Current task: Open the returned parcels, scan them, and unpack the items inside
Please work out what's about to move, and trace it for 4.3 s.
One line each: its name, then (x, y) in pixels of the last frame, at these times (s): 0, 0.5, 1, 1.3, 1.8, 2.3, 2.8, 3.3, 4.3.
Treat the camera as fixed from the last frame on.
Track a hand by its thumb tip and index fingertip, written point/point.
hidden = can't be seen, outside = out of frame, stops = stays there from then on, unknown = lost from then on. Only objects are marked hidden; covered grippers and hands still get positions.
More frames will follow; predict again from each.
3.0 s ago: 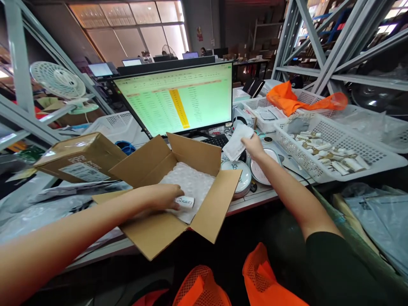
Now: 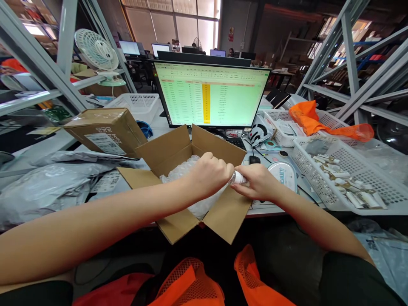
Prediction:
small white pump bottle: (235, 177) (234, 174) (232, 175) (232, 177) (223, 181) (226, 164) (216, 171) (211, 170) (199, 167)
left hand: (219, 168)/(219, 176) (233, 181)/(224, 178) (228, 179)/(224, 176) (230, 171)/(228, 171) (222, 181)/(219, 180) (237, 180)/(233, 172) (228, 185)/(224, 176) (226, 186)/(221, 177) (214, 188)/(214, 179)
right hand: (231, 184)/(238, 181) (237, 182)/(235, 170) (234, 179)/(234, 173) (236, 178)/(237, 177) (226, 186)/(231, 181) (231, 156)/(233, 148) (224, 168)/(220, 158) (222, 170)/(219, 154) (219, 166)/(207, 150)

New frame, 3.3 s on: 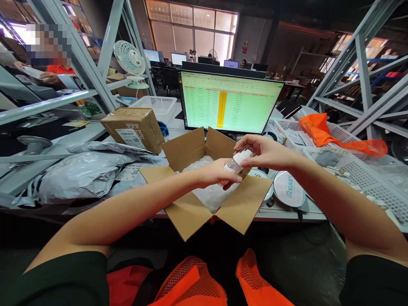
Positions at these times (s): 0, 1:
left hand: (243, 181)/(237, 174) (234, 180)/(233, 173)
right hand: (241, 166)/(237, 153) (241, 161)/(231, 147)

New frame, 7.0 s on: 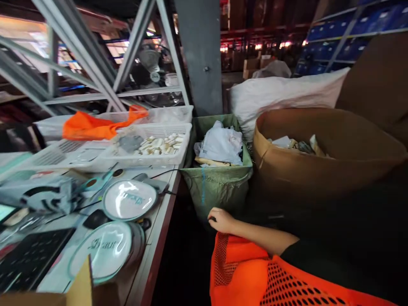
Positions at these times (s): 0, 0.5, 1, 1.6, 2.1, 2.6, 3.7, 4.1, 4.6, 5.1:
right hand: (210, 221)/(208, 221) (219, 216)/(225, 221) (222, 219)/(226, 229) outside outside outside outside outside outside outside

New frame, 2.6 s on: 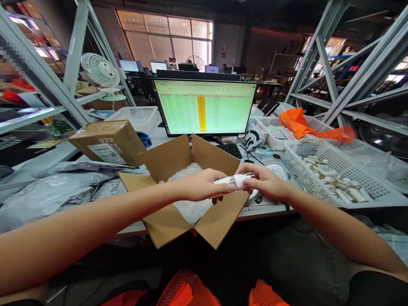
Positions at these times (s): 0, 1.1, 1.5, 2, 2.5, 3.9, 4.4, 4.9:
small white pump bottle: (232, 183) (223, 181) (225, 181) (227, 180) (231, 180) (249, 183) (314, 223) (301, 250)
left hand: (240, 189)/(226, 195) (222, 184)/(215, 180) (224, 184)/(219, 177) (210, 180)/(213, 162) (163, 155)/(204, 162) unknown
right hand: (240, 181)/(237, 180) (226, 189)/(227, 177) (227, 188)/(230, 178) (243, 176)/(233, 168) (247, 174)/(239, 167) (257, 196)/(255, 167) (327, 234)/(335, 210) (310, 249)/(305, 230)

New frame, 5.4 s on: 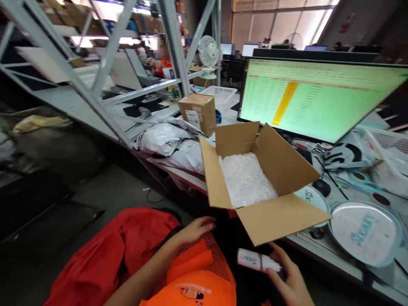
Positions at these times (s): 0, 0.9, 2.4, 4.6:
small white pump bottle: (258, 261) (198, 237) (292, 292) (310, 275)
left hand: (215, 225)/(217, 221) (189, 212)/(200, 208) (215, 211)/(221, 213) (214, 223)/(212, 220)
right hand: (270, 270)/(270, 244) (197, 242)/(199, 225) outside (329, 283)/(344, 270)

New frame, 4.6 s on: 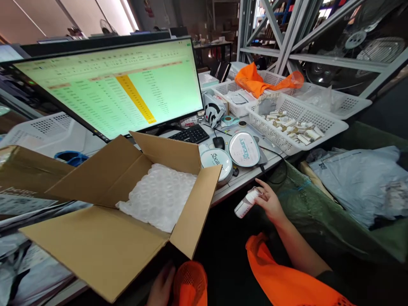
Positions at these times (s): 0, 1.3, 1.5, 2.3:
small white pump bottle: (247, 203) (239, 230) (236, 227) (238, 222)
left hand: (180, 259)/(180, 255) (224, 219)/(217, 202) (224, 227)/(216, 206) (222, 222)/(220, 208)
right hand: (253, 197)/(254, 180) (242, 234)/(245, 203) (243, 235)/(248, 198) (247, 233)/(253, 194)

